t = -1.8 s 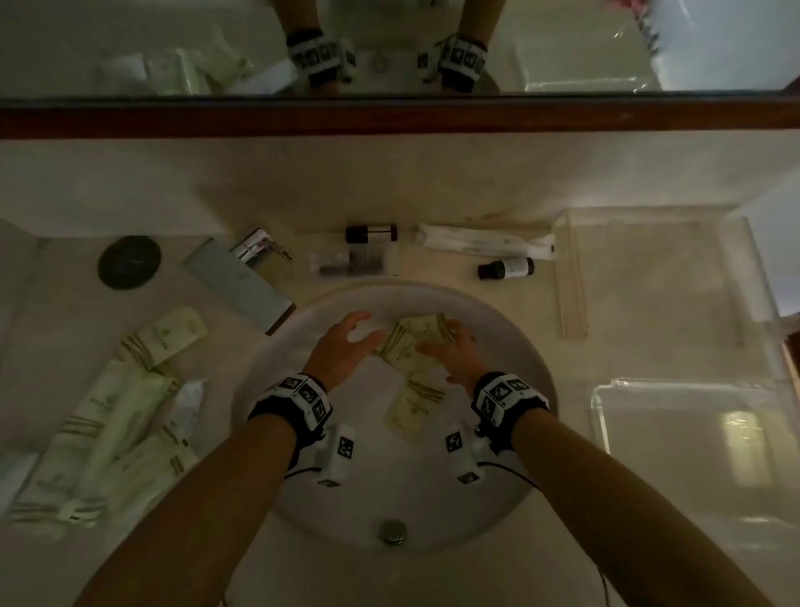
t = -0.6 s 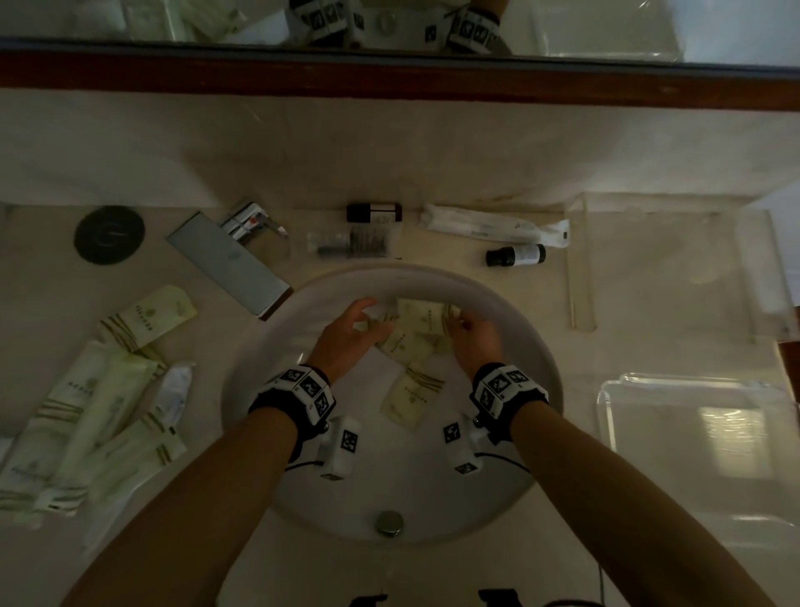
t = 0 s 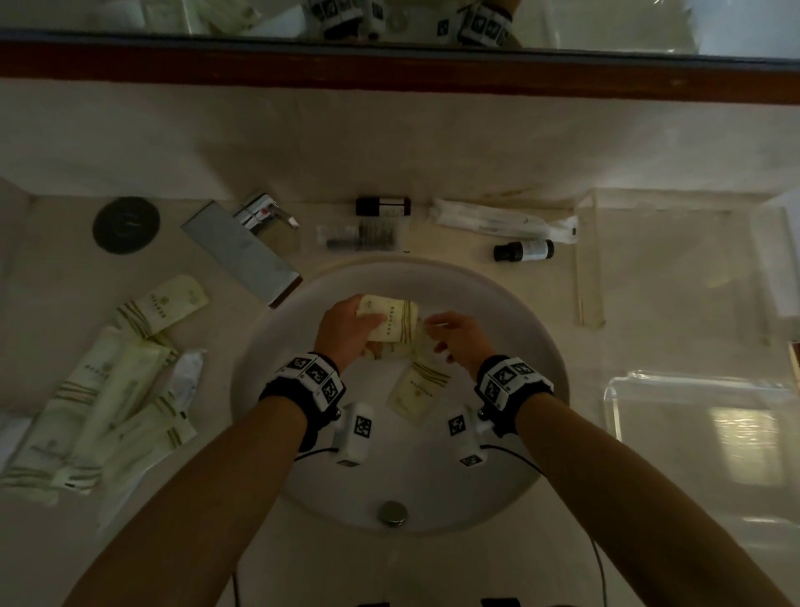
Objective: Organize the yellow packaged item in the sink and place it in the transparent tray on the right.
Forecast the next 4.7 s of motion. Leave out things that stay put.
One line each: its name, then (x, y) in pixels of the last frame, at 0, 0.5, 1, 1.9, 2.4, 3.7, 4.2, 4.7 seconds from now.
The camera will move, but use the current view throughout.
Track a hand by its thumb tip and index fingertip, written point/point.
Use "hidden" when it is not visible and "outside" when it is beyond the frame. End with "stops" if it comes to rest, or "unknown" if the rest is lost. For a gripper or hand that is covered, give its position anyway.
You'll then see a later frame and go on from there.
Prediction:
square yellow packet: (389, 319) (354, 341) (349, 349) (372, 327) hidden hidden hidden hidden
square yellow packet: (400, 348) (394, 335) (391, 340) (418, 341) (401, 351) (347, 352) (364, 358) (409, 355)
square yellow packet: (419, 390) (419, 390) (419, 390) (419, 390) (419, 390) (402, 386) (421, 353) (431, 356)
left hand: (383, 314)/(381, 309) (347, 335)/(342, 320) (343, 342)/(337, 330) (366, 332)/(377, 313) (391, 335)/(381, 327) (342, 335)/(338, 329) (366, 328)/(369, 324) (412, 341)/(409, 327)
right hand: (429, 326)/(424, 323) (405, 347)/(413, 320) (411, 342)/(416, 336) (441, 317)/(440, 325) (431, 329)/(432, 332) (413, 364)/(417, 365) (444, 331)/(446, 335) (459, 332)/(462, 339)

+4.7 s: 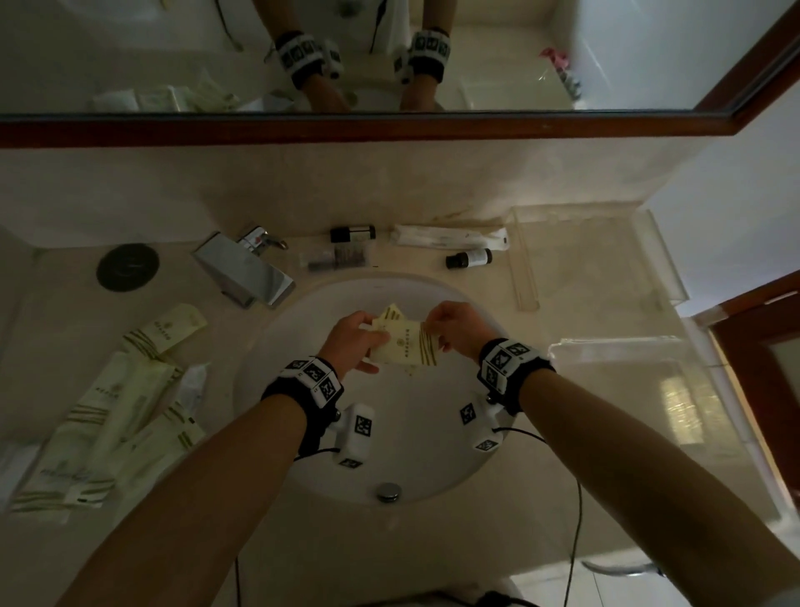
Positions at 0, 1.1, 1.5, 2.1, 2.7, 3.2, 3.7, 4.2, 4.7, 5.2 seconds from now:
square yellow packet: (405, 343) (517, 331) (596, 352) (610, 377) (606, 380) (606, 380) (599, 375) stops
left hand: (389, 333)/(385, 324) (502, 331)/(499, 333) (598, 380)/(568, 314) (601, 401)/(589, 345) (605, 400)/(586, 353) (599, 405)/(597, 337) (583, 403)/(588, 337) (611, 379)/(593, 324) (524, 325)/(495, 295) (385, 315)/(372, 300)
right hand: (426, 324)/(429, 328) (532, 315)/(527, 303) (606, 337)/(603, 327) (618, 366)/(617, 353) (621, 372)/(613, 363) (623, 371)/(626, 378) (624, 371)/(618, 370) (632, 357)/(633, 361) (571, 320)/(572, 311) (434, 326)/(440, 319)

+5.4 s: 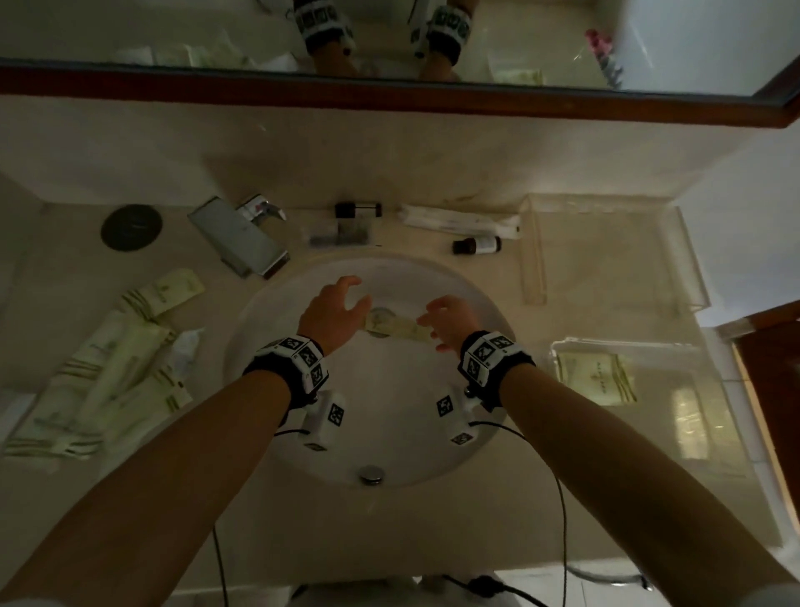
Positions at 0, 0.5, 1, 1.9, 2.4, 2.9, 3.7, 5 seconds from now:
long narrow yellow packet: (398, 327) (398, 327) (385, 324) (390, 323) (454, 324) (564, 363) (622, 445) hidden
left hand: (368, 296)/(360, 281) (361, 300)/(353, 282) (353, 300)/(345, 282) (376, 319)/(377, 298) (431, 319)/(425, 324) (534, 352)/(542, 346) (601, 405)/(611, 400) (429, 355)/(413, 322)
right hand: (417, 318)/(425, 309) (412, 325)/(412, 310) (414, 333)/(419, 323) (407, 323)/(401, 312) (482, 318)/(469, 311) (600, 353)/(588, 349) (659, 435)/(649, 431) (499, 365)/(512, 332)

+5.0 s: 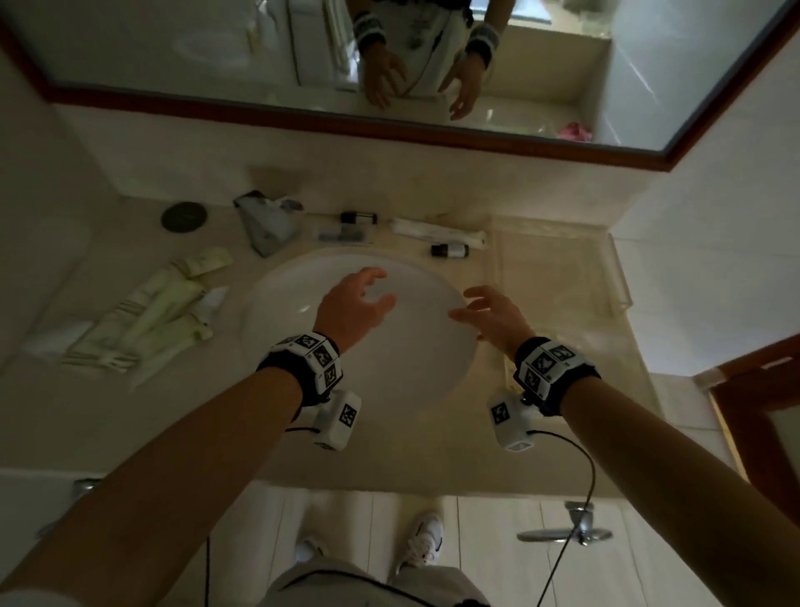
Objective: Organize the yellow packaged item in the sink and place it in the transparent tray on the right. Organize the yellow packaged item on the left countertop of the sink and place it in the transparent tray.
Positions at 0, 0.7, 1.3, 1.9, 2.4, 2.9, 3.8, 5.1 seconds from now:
square yellow packet: (179, 332) (179, 332) (179, 332) (179, 322) (145, 300) (161, 295) (270, 309) (511, 303)
long yellow packet: (175, 347) (175, 347) (175, 347) (181, 335) (167, 332) (150, 328) (261, 336) (474, 332)
long yellow packet: (158, 313) (158, 313) (158, 313) (180, 297) (169, 304) (156, 312) (258, 323) (468, 302)
left hand: (395, 294)/(386, 274) (203, 306)/(186, 293) (185, 339)/(157, 302) (174, 330)/(153, 319) (132, 310)/(124, 310) (156, 292)/(149, 289) (274, 321)/(267, 316) (470, 335)/(466, 303)
right hand: (448, 310)/(462, 294) (261, 298)/(281, 279) (210, 308)/(231, 290) (212, 313)/(232, 296) (199, 313)/(216, 304) (183, 299)/(203, 282) (280, 303)/(288, 312) (525, 306)/(523, 310)

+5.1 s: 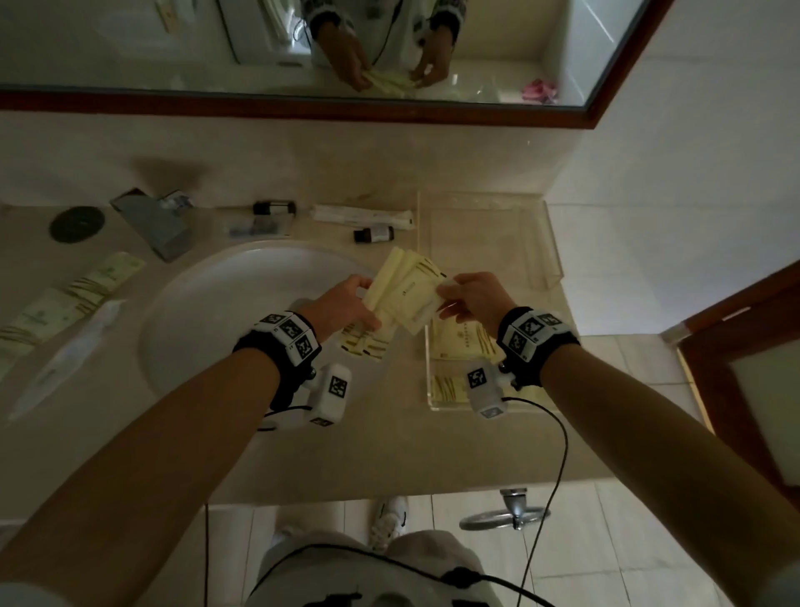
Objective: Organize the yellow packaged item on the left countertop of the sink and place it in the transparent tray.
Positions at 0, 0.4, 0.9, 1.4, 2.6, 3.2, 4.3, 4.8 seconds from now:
square yellow packet: (416, 293) (468, 325) (462, 333) (477, 332) stops
long yellow packet: (380, 328) (414, 302) (424, 302) (441, 308) (485, 384) (487, 387) (494, 392) (494, 392)
long yellow packet: (376, 294) (399, 294) (411, 292) (427, 297) (463, 319) (467, 324) (485, 348) (487, 363)
left hand: (380, 330)/(378, 294) (402, 322)/(396, 287) (408, 320)/(403, 286) (423, 324)/(427, 291) (455, 323)/(468, 314) (463, 331)/(477, 320) (470, 346)/(495, 339) (463, 363)/(484, 349)
right hand: (439, 292)/(439, 296) (490, 327)/(489, 329) (479, 340)/(478, 351) (493, 318)/(503, 329) (525, 369)/(526, 369) (522, 380)/(529, 373) (530, 358)/(533, 338) (537, 359)/(538, 361)

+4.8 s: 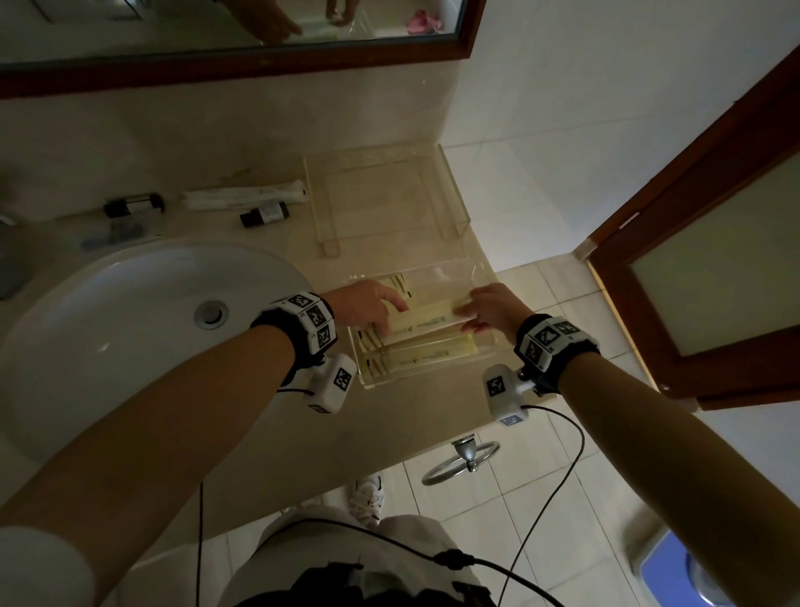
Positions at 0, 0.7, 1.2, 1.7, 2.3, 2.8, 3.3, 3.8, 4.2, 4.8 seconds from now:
long yellow packet: (416, 323) (417, 352) (415, 353) (415, 353) (415, 353) hidden hidden hidden hidden hidden
left hand: (386, 334)/(405, 314) (392, 343)/(405, 333) (399, 337)/(410, 327) (331, 246)/(325, 239) (69, 308)/(63, 299) outside outside outside outside outside
right hand: (458, 311)/(460, 312) (458, 343)/(456, 329) (451, 335)/(462, 327) (375, 276)/(381, 252) (145, 309)/(156, 274) outside outside outside outside outside

